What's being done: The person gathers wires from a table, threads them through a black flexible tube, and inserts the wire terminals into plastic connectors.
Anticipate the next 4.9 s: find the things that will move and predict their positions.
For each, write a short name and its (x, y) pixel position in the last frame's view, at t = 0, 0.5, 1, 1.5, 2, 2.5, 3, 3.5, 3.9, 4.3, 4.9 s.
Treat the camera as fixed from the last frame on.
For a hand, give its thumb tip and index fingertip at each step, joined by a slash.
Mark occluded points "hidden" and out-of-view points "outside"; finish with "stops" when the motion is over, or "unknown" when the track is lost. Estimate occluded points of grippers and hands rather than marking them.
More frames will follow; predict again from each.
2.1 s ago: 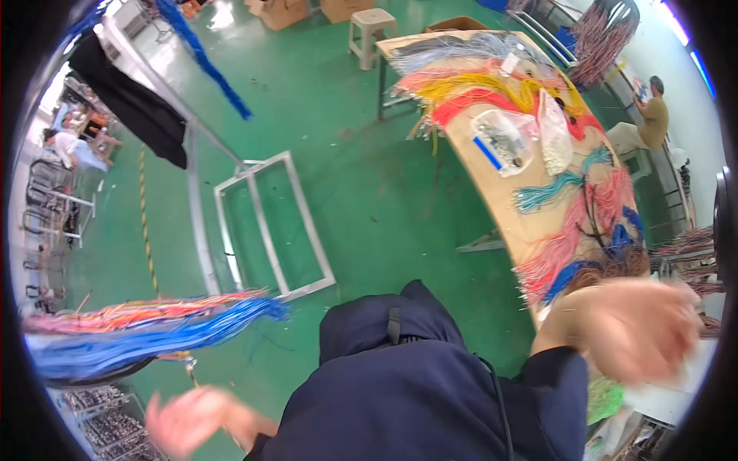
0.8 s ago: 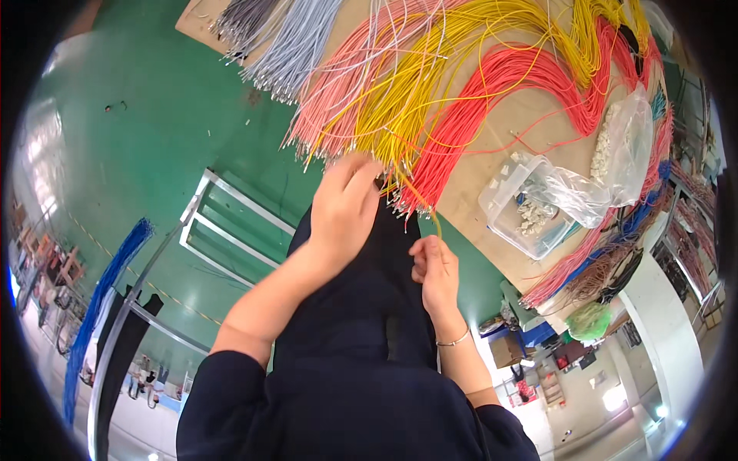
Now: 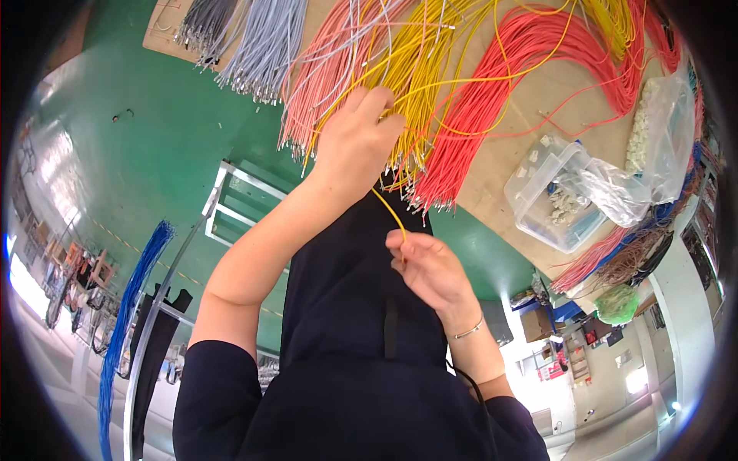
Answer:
bundle of multicolored wires: (392, 213) (414, 195) (492, 172) (499, 158) (442, 166) (424, 159) (416, 158) (407, 144) (385, 139) (395, 154) (449, 151)
left hand: (398, 130)/(402, 123) (396, 216)/(397, 210) (342, 129)/(344, 113) (453, 51)/(454, 47) (418, 189)/(430, 173) (390, 175)/(393, 124) (461, 28)/(471, 23) (359, 133)/(370, 109) (357, 193)/(369, 179) (367, 219)/(388, 205) (370, 103)/(372, 95)
right hand: (414, 240)/(397, 241) (419, 205)/(405, 189) (492, 203)/(475, 186) (500, 204)/(486, 202) (461, 197)/(432, 189) (438, 176)/(414, 169) (420, 184)/(400, 178) (418, 166)/(389, 162) (398, 165)/(368, 162) (398, 184)/(379, 185) (472, 205)/(448, 224)

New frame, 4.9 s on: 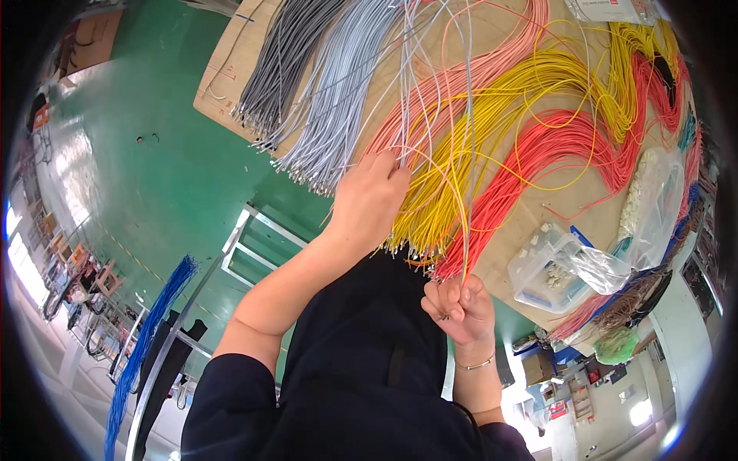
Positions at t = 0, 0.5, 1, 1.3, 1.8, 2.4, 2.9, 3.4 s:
bundle of multicolored wires: (466, 248) (435, 246) (416, 247) (399, 248) (376, 337) outside outside outside
left hand: (402, 193)/(404, 186) (408, 264)/(407, 263) (405, 281)/(405, 281) (372, 257)/(386, 233) (365, 214)/(388, 205) (427, 434)/(436, 424) outside/(148, 457) (96, 351)/(108, 334)
right hand: (479, 291)/(460, 305) (442, 263)/(423, 259) (428, 265)/(409, 258) (392, 299)/(381, 301) (382, 419)/(381, 413) outside outside outside

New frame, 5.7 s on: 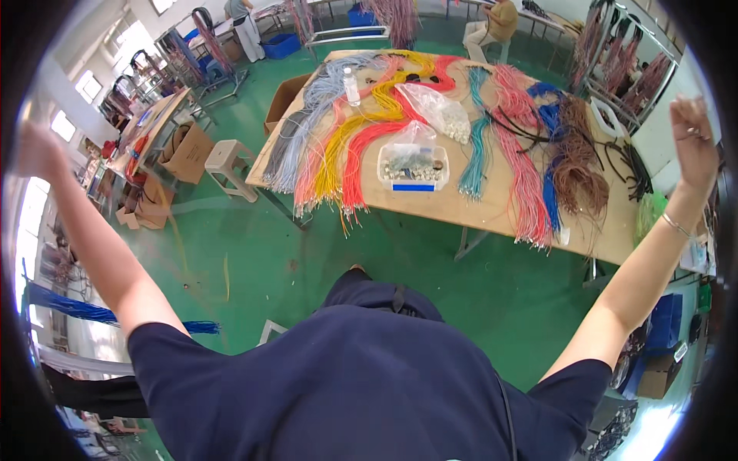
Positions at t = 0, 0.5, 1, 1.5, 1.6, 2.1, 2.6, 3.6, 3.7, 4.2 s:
bundle of multicolored wires: (690, 133) (481, 280) (491, 231) (498, 203) (502, 199) (508, 192) (491, 219) (502, 193) (504, 192) (485, 210)
left hand: (58, 129)/(59, 135) (470, 310)/(480, 310) (484, 254)/(485, 265) (499, 195)/(506, 194) (504, 192)/(509, 192) (508, 189)/(514, 188) (496, 216)/(501, 218) (492, 190)/(494, 184) (496, 186)/(498, 185) (493, 225)/(486, 219)
right hand: (697, 115)/(695, 106) (498, 292)/(503, 288) (504, 225)/(488, 225) (506, 202)/(490, 207) (511, 200)/(496, 204) (510, 196)/(498, 203) (495, 222)/(485, 227) (501, 196)/(495, 193) (500, 195)/(496, 192) (480, 214)/(471, 219)

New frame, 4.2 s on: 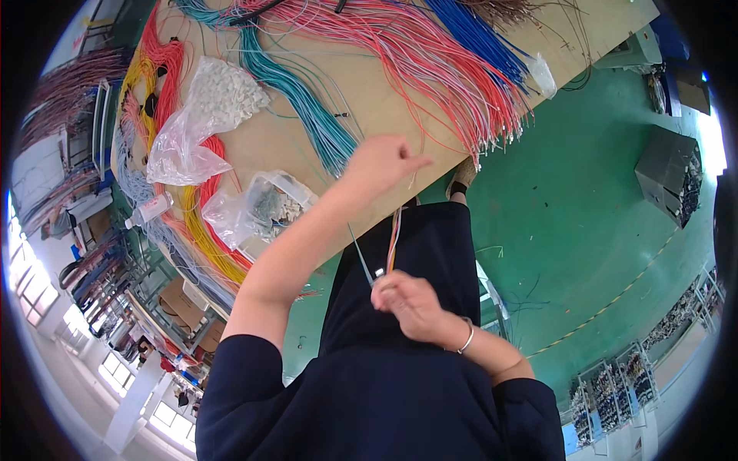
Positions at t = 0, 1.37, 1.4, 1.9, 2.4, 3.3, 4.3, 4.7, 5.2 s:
bundle of multicolored wires: (392, 244) (456, 305) (473, 313) (626, 321) (677, 322) (599, 200) (577, 97) (607, 134) (607, 144)
left hand: (421, 171)/(405, 167) (413, 224)/(433, 192) (401, 205)/(417, 181) (418, 338)/(393, 332) outside (476, 75)/(477, 72) (517, 78)/(526, 66) (431, 16)/outside (426, 15)/(427, 6)
right hand: (389, 297)/(385, 304) (564, 359)/(545, 367) (602, 376)/(585, 384) (691, 318)/(687, 326) (700, 242)/(697, 249) (651, 201)/(645, 207) (597, 96)/(587, 97) (661, 171)/(654, 200) (655, 170)/(649, 198)

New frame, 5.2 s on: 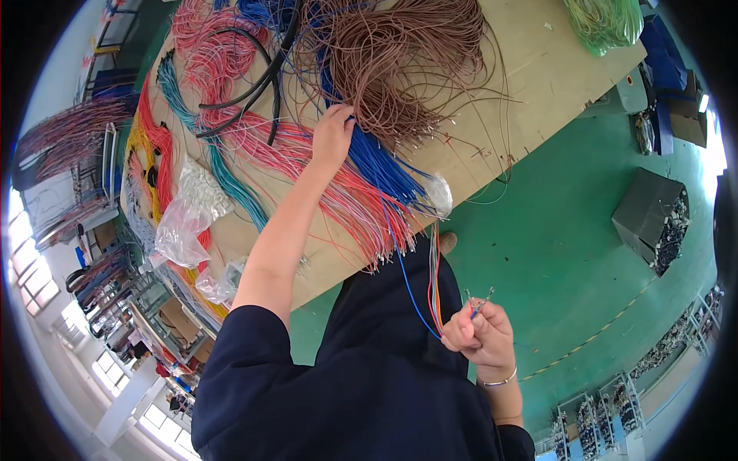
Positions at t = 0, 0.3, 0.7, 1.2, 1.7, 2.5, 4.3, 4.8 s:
bundle of multicolored wires: (434, 294) (440, 288) (440, 271) (442, 262) (464, 358) (554, 432) outside outside
left hand: (356, 123)/(358, 112) (363, 125)/(363, 116) (349, 172)/(348, 168) (426, 280)/(431, 254) (426, 208)/(434, 200) (413, 289)/(393, 284) unknown
right hand: (486, 318)/(472, 337) (500, 292)/(487, 311) (490, 270)/(475, 283) (449, 274)/(439, 268) (538, 392)/(528, 402) (615, 450)/(607, 452) unknown

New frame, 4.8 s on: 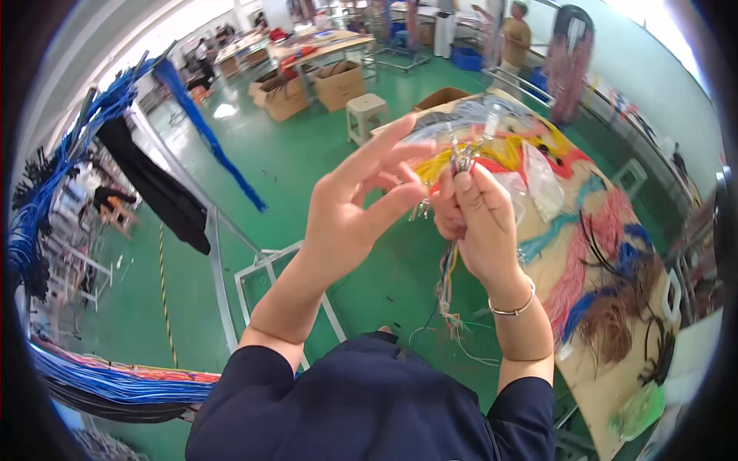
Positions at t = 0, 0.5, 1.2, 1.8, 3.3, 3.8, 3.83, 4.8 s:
bundle of multicolored wires: (447, 265) (378, 244) (341, 266) (305, 270) (285, 266) (278, 254) (279, 254) (287, 218)
blue cable with black plug: hidden hidden hidden hidden (110, 126) (167, 187) (159, 183) (150, 205)
left hand: (429, 200)/(419, 129) (364, 178)/(367, 147) (92, 263)/(78, 235) (92, 220)/(95, 203) (95, 117)/(96, 110) (188, 221)/(184, 196) (180, 220)/(175, 194) (225, 174)/(224, 159)
right hand: (473, 175)/(454, 196) (373, 176)/(363, 194) (278, 209)/(289, 222) (239, 219)/(249, 236) (212, 203)/(220, 219) (201, 176)/(209, 190) (202, 179)/(210, 192) (235, 175)/(246, 190)

